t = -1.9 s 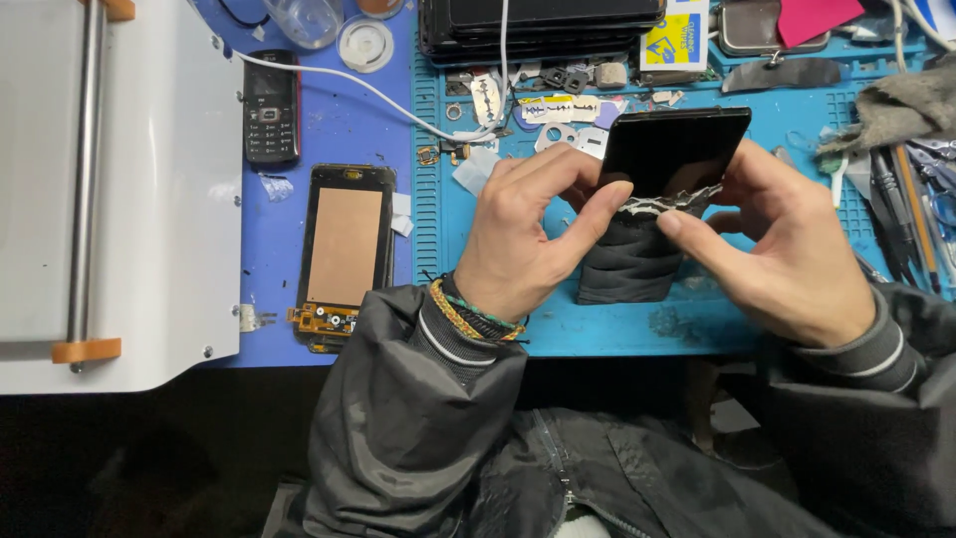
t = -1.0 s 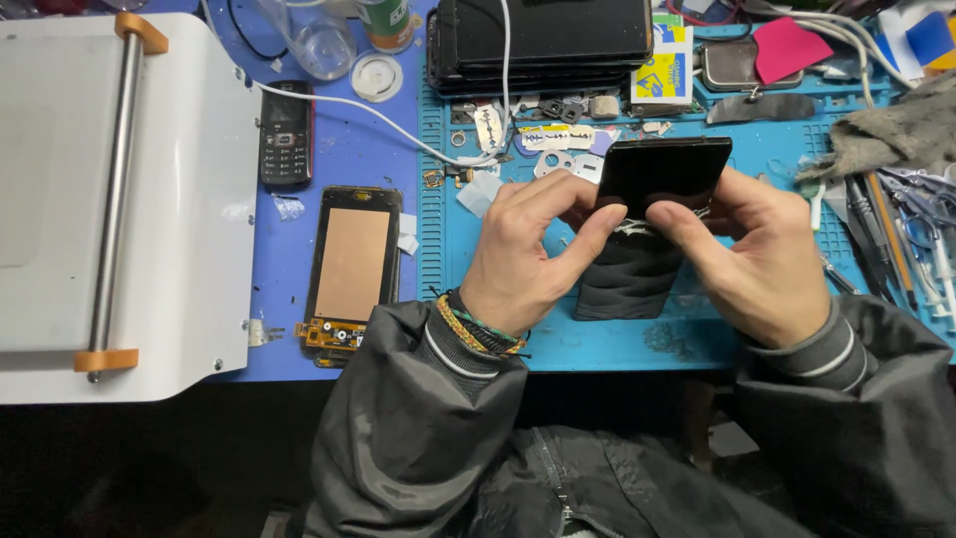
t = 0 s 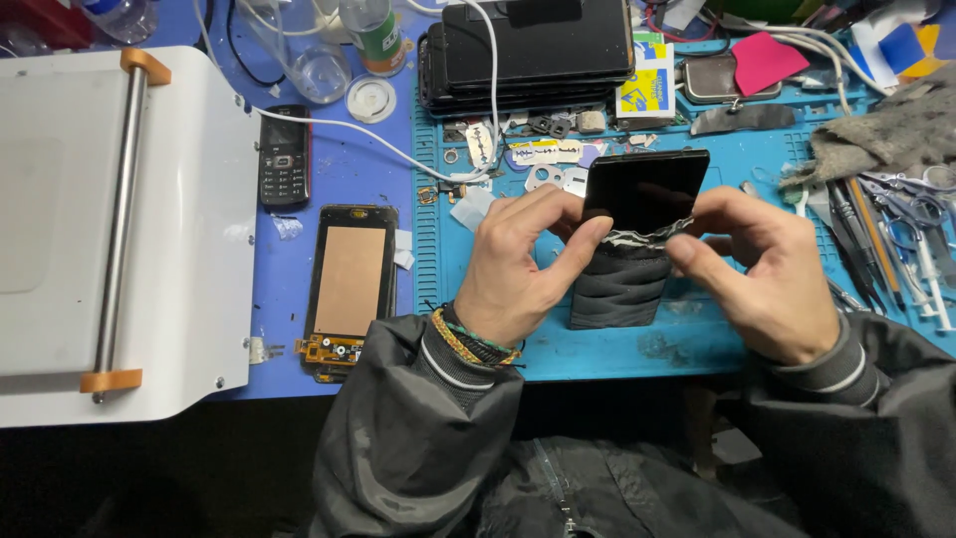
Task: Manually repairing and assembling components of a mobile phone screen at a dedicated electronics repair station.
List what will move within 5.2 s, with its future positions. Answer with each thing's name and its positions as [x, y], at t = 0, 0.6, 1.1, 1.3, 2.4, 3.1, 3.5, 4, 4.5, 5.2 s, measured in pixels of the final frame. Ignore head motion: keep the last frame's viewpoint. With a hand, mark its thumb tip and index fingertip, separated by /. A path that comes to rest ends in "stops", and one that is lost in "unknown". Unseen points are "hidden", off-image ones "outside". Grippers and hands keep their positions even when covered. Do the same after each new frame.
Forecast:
right hand: [669, 243]/[677, 233] [676, 227]/[681, 231] [675, 239]/[667, 223] [677, 207]/[676, 217] [699, 205]/[694, 203] [707, 185]/[691, 219] [664, 262]/[670, 254] [674, 236]/[672, 225] [679, 226]/[675, 230] [682, 232]/[684, 229]

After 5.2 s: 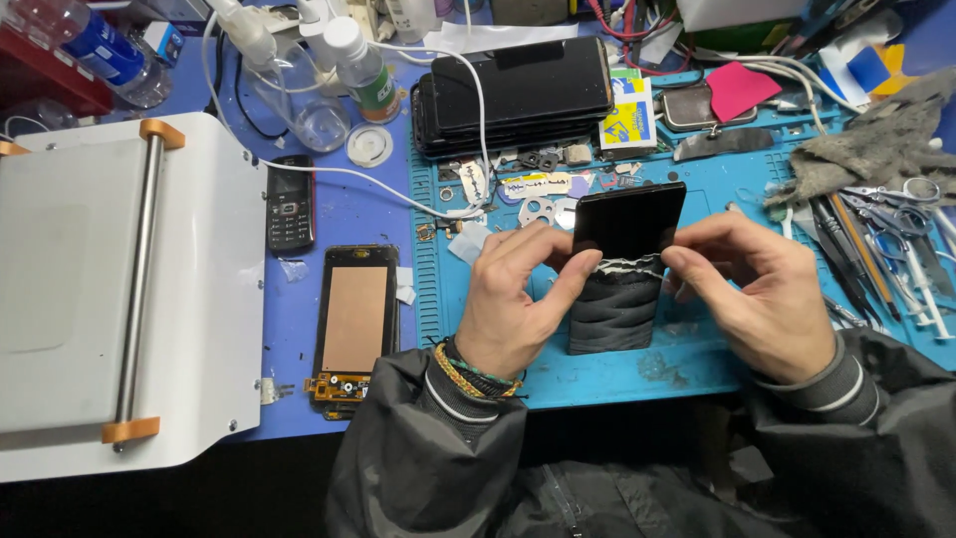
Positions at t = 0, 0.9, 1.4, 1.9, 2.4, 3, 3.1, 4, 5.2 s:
right hand: [670, 257]/[672, 254] [670, 279]/[670, 268] [666, 269]/[671, 276] [665, 258]/[665, 268] [659, 244]/[672, 272] [655, 252]/[657, 275] [653, 261]/[648, 268] [652, 278]/[639, 264] [639, 279]/[620, 255]

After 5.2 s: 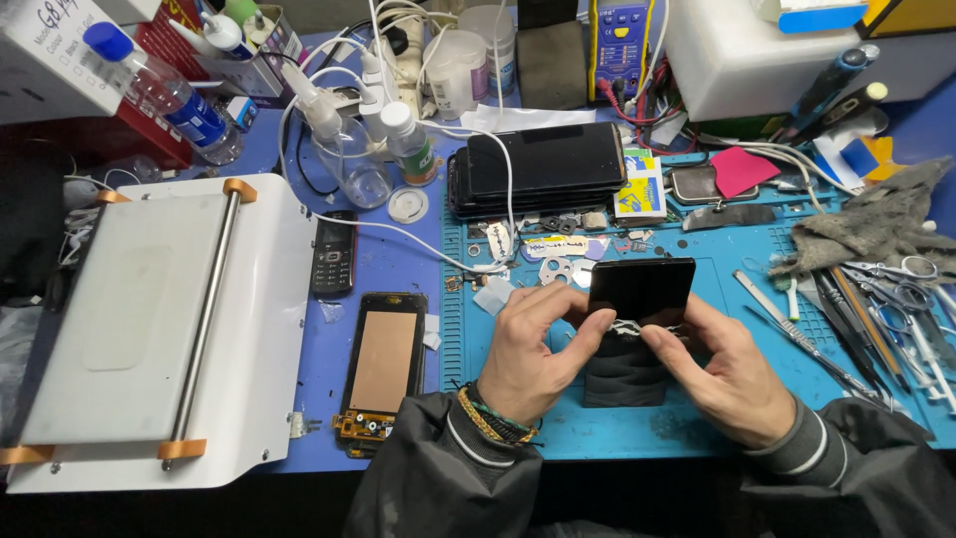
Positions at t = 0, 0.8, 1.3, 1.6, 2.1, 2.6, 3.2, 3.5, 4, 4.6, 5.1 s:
left hand: [611, 315]/[592, 325] [610, 319]/[591, 331] [609, 316]/[599, 326] [609, 316]/[597, 327] [608, 317]/[595, 327] [608, 315]/[594, 329] [616, 317]/[590, 330] [627, 323]/[618, 306] [623, 332]/[616, 315] [626, 337]/[616, 323] [619, 336]/[604, 323]
right hand: [649, 334]/[632, 311] [641, 341]/[628, 315] [639, 340]/[627, 314] [638, 341]/[625, 313] [639, 342]/[626, 311] [638, 343]/[628, 311] [636, 345]/[626, 302] [634, 345]/[622, 308] [657, 339]/[627, 310] [647, 336]/[632, 330] [653, 316]/[664, 332]

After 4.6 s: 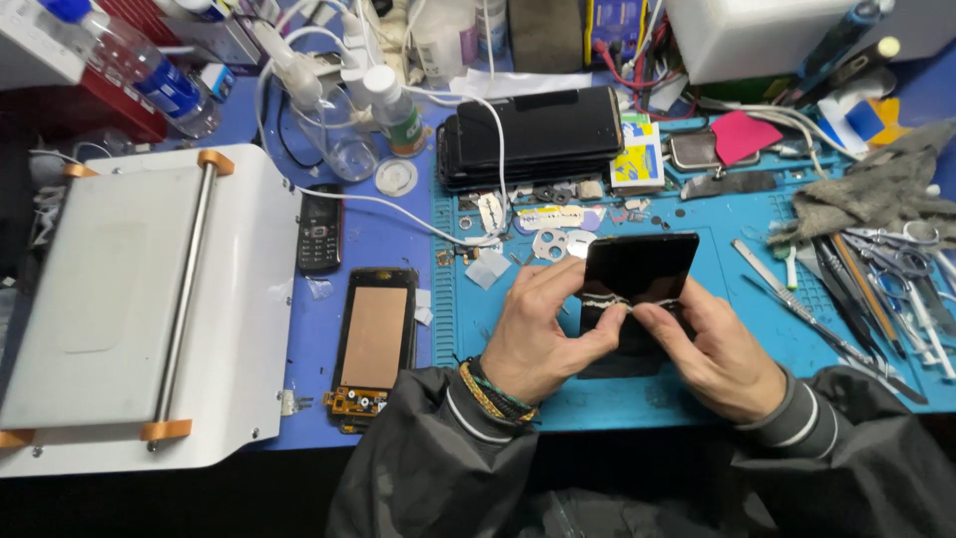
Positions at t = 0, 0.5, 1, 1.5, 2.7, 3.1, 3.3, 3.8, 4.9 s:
left hand: [625, 309]/[614, 294] [618, 308]/[602, 295] [617, 306]/[600, 296] [619, 305]/[595, 303] [619, 309]/[608, 294] [619, 309]/[591, 307] stops
right hand: [645, 307]/[630, 302] [651, 287]/[663, 303] [667, 312]/[661, 292] [675, 306]/[672, 310] [673, 302]/[673, 313] [678, 289]/[676, 305] [676, 303]/[676, 313] [659, 299]/[662, 309] [654, 295]/[642, 263]

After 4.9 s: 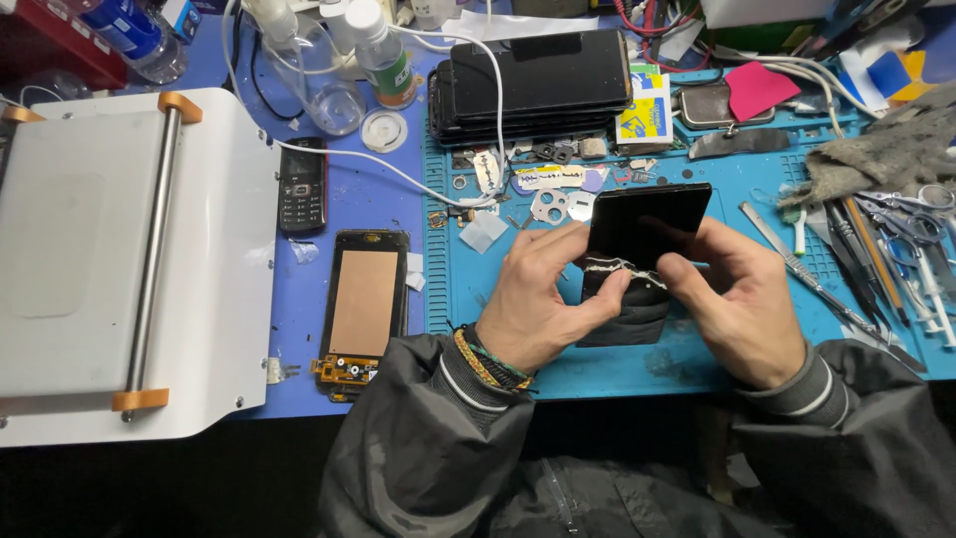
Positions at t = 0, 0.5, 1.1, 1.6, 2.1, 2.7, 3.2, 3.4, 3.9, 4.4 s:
left hand: [624, 277]/[595, 273] [606, 259]/[615, 257] [629, 274]/[619, 261] [618, 261]/[607, 263] [624, 269]/[602, 267] [615, 278]/[627, 261] [624, 274]/[620, 264] [621, 287]/[628, 257] [611, 262]/[611, 258] [608, 263]/[620, 230]
right hand: [662, 262]/[649, 228] [635, 279]/[640, 230] [641, 255]/[632, 244] [633, 281]/[630, 228] [631, 269]/[632, 221] [640, 262]/[638, 243] [630, 290]/[628, 244] [644, 274]/[630, 245] [639, 284]/[630, 252] [645, 273]/[635, 249]

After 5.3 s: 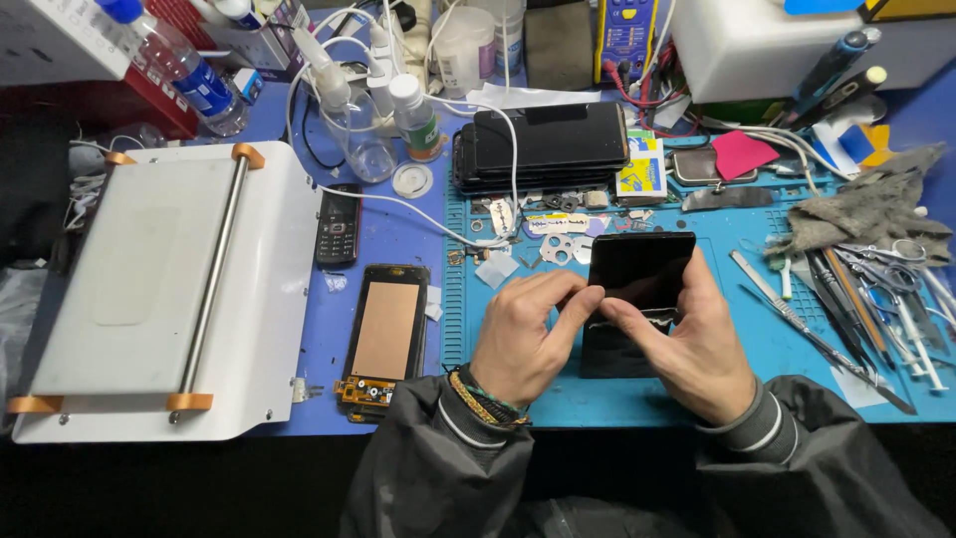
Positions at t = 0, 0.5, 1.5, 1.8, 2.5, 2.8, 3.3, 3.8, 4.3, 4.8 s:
left hand: [599, 293]/[587, 306] [595, 303]/[600, 311] [601, 322]/[618, 300] [602, 299]/[602, 312] [595, 309]/[611, 308] [600, 297]/[608, 305] [605, 332]/[615, 299] [594, 295]/[592, 305] [614, 322]/[613, 299] [597, 313]/[604, 303]

